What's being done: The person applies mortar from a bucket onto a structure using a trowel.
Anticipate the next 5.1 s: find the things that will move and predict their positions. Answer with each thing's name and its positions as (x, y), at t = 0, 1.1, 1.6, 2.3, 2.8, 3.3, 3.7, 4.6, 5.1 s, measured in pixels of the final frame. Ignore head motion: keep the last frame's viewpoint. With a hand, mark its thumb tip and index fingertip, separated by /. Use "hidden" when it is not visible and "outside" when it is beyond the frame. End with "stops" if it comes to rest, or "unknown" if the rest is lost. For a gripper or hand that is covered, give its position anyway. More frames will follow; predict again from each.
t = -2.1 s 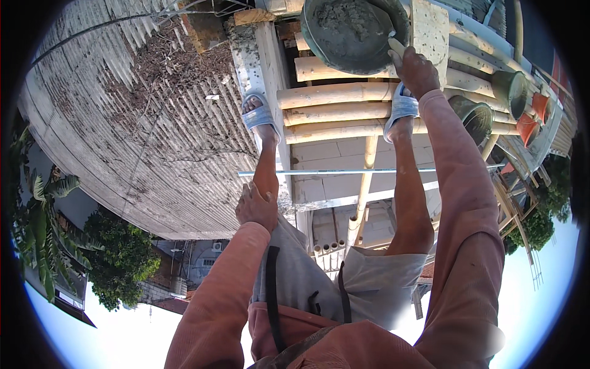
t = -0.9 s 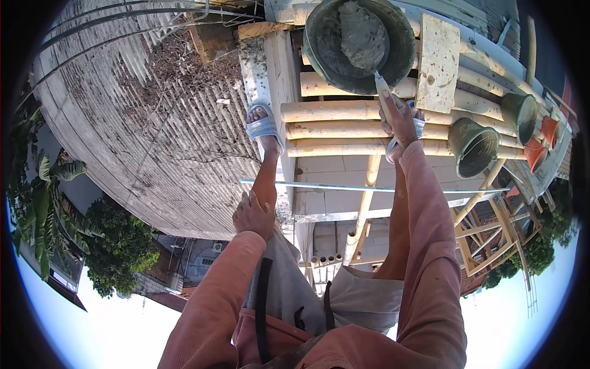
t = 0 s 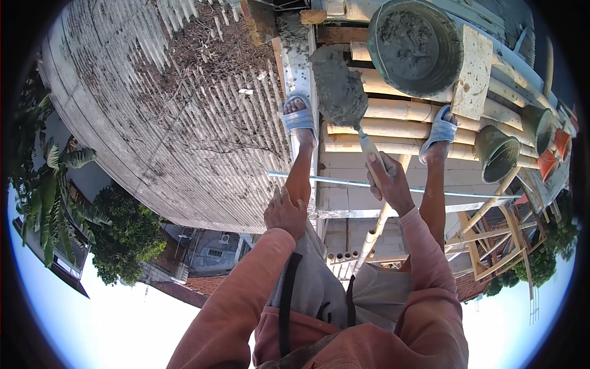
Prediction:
dark green mortar bucket: (415, 48) (415, 48) (415, 47) (432, 58) (381, 82) (292, 102) (270, 106) (287, 104) (292, 103)
wooden-handled trowel: (350, 114) (445, 105) (433, 57) (434, 72) (382, 99) (326, 118) (319, 76) (327, 95) (332, 83)
left hand: (299, 199)/(281, 185) (312, 184)/(292, 167) (383, 49)/(373, 43) (402, 68)/(390, 40) (356, 117)/(341, 95) (296, 140)/(289, 129) (280, 144)/(272, 138) (288, 137)/(277, 124) (289, 137)/(280, 123)
right hand: (370, 150)/(367, 165) (450, 156)/(453, 152) (452, 86)/(464, 81) (442, 102)/(449, 106) (400, 125)/(400, 136) (353, 139)/(360, 146) (336, 99)/(341, 115) (362, 118)/(371, 107) (358, 87)/(365, 71)

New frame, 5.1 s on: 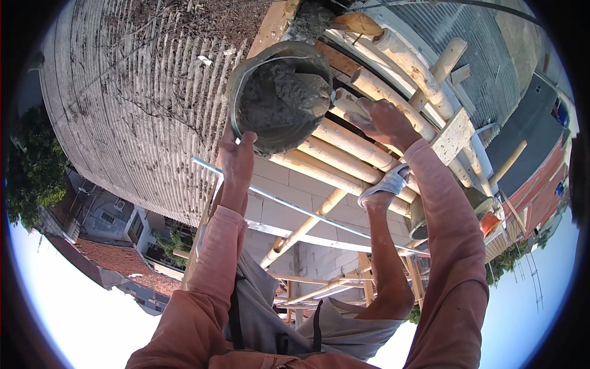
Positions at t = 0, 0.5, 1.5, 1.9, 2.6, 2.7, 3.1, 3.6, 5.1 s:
dark green mortar bucket: (280, 97) (290, 94) (251, 89) (253, 93) (247, 94) (251, 92) (249, 95) (246, 95) (244, 97)
wooden-handled trowel: (323, 96) (309, 102) (325, 86) (307, 32) (318, 66) (319, 66) (321, 44) (320, 62) (319, 68)
left hand: (250, 133)/(243, 111) (255, 130)/(248, 108) (233, 129)/(222, 112) (234, 132)/(227, 121) (232, 132)/(220, 120) (234, 130)/(222, 119) (233, 131)/(223, 120) (232, 132)/(221, 119) (230, 134)/(219, 124)
right hand: (350, 114)/(362, 102) (335, 127)/(342, 119) (342, 121)/(330, 135) (317, 33)/(311, 36) (331, 82)/(319, 93) (330, 83)/(317, 94) (332, 53)/(316, 62) (344, 73)/(329, 85) (309, 90)/(321, 95)

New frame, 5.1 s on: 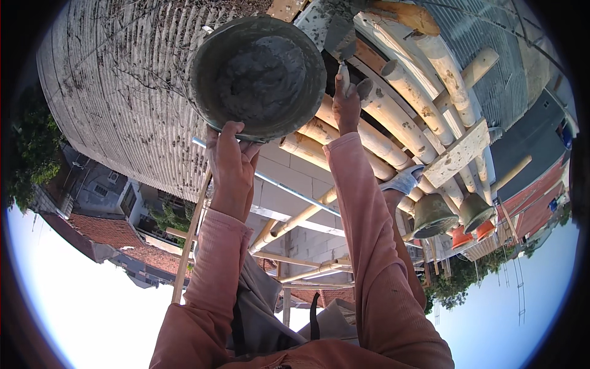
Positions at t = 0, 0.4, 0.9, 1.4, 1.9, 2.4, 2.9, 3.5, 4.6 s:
dark green mortar bucket: (258, 78) (251, 79) (257, 80) (268, 79) (287, 74) (297, 78) (264, 71) (272, 70) (277, 74)
wooden-handled trowel: (342, 54) (334, 39) (343, 31) (369, 85) (338, 61) (322, 95) (334, 94) (370, 12) (328, 73)
left hand: (240, 123)/(226, 108) (239, 121)/(226, 107) (243, 122)/(231, 108) (249, 121)/(234, 104) (253, 113)/(249, 93) (265, 117)/(255, 94) (247, 113)/(234, 96) (252, 112)/(239, 96) (248, 115)/(240, 92)
right hand: (330, 76)/(340, 82) (348, 55)/(341, 76) (362, 41)/(351, 57) (382, 119)/(391, 118) (357, 80)/(376, 64) (340, 120)/(354, 104) (349, 133)/(357, 131) outside (359, 92)/(377, 76)

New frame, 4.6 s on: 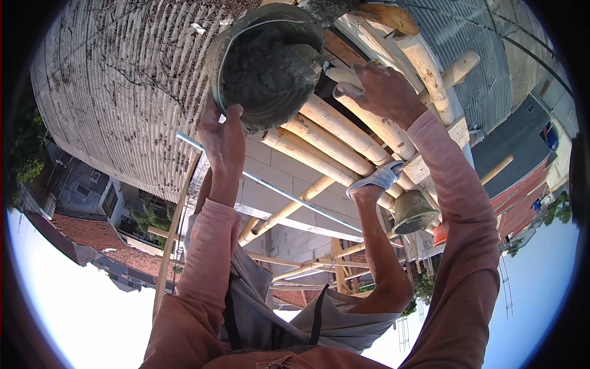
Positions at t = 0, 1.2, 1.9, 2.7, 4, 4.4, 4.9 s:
dark green mortar bucket: (267, 66) (269, 62) (271, 61) (269, 69) (285, 67) (286, 62) (262, 61)
wooden-handled trowel: (315, 68) (314, 92) (373, 15) (339, 90) (314, 87) (309, 90) (306, 84)
left hand: (237, 104)/(231, 83) (243, 105)/(232, 85) (245, 106)/(233, 86) (243, 106)/(232, 83) (247, 106)/(236, 69) (245, 104)/(235, 71) (239, 105)/(225, 86)
right hand: (344, 86)/(361, 73) (340, 131)/(342, 128) (397, 6)/outside (359, 139)/(370, 127) (338, 100)/(348, 92) (331, 109)/(337, 102) (333, 114)/(340, 123)

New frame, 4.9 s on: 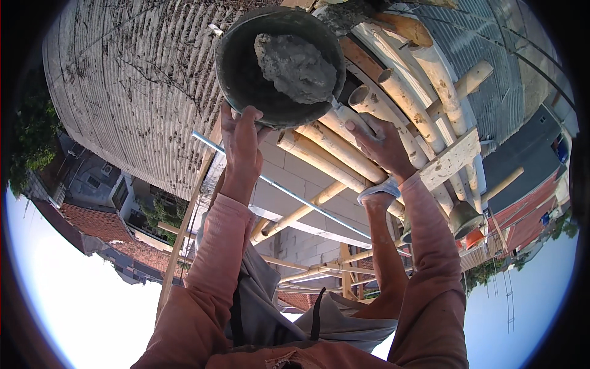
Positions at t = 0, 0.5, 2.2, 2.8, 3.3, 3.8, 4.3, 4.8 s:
dark green mortar bucket: (280, 68) (273, 67) (278, 78) (275, 77) (266, 91) (235, 112) (242, 79) (289, 77)
wooden-handled trowel: (323, 92) (381, 79) (365, 30) (402, 112) (488, 111) (452, 105) (459, 153) (319, 91)
left hand: (258, 110)/(244, 90) (253, 111)/(235, 91) (259, 114)/(244, 99) (259, 110)/(238, 101) (243, 125)/(246, 125) (227, 161)/(233, 147) (207, 136)/(207, 122) (220, 126)/(223, 92)
right hand: (348, 122)/(354, 132) (396, 106)/(380, 124) (375, 25)/(353, 29) (383, 144)/(378, 143) (467, 93)/(463, 89) (480, 90)/(475, 83) (429, 197)/(422, 193) (351, 156)/(367, 123)

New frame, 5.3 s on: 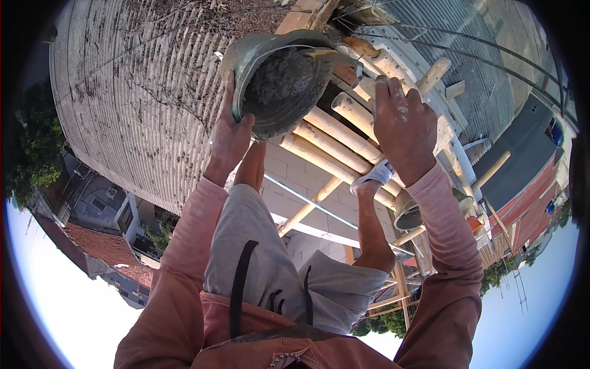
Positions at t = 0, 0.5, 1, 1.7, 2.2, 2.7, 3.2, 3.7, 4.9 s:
dark green mortar bucket: (278, 84) (292, 81) (279, 67) (222, 92) (249, 103) (271, 98) (276, 90) (285, 80) (258, 93)
wooden-handled trowel: (348, 63) (310, 102) (316, 106) (357, 37) (346, 80) (314, 87) (303, 104) (303, 110) (366, 59)
left hand: (247, 114)/(231, 72) (248, 122)/(236, 83) (256, 105)/(255, 98) (208, 129)/(207, 122) (232, 139)/(229, 130) (242, 128)/(227, 89) (234, 121)/(227, 77) (252, 112)/(248, 99) (236, 130)/(234, 118)
right hand: (374, 102)/(380, 87) (328, 125)/(340, 109) (329, 141)/(340, 132) (365, 37)/(360, 41) (355, 105)/(346, 107) (328, 104)/(335, 89) (327, 116)/(334, 102) (328, 134)/(330, 125) (389, 75)/(374, 73)

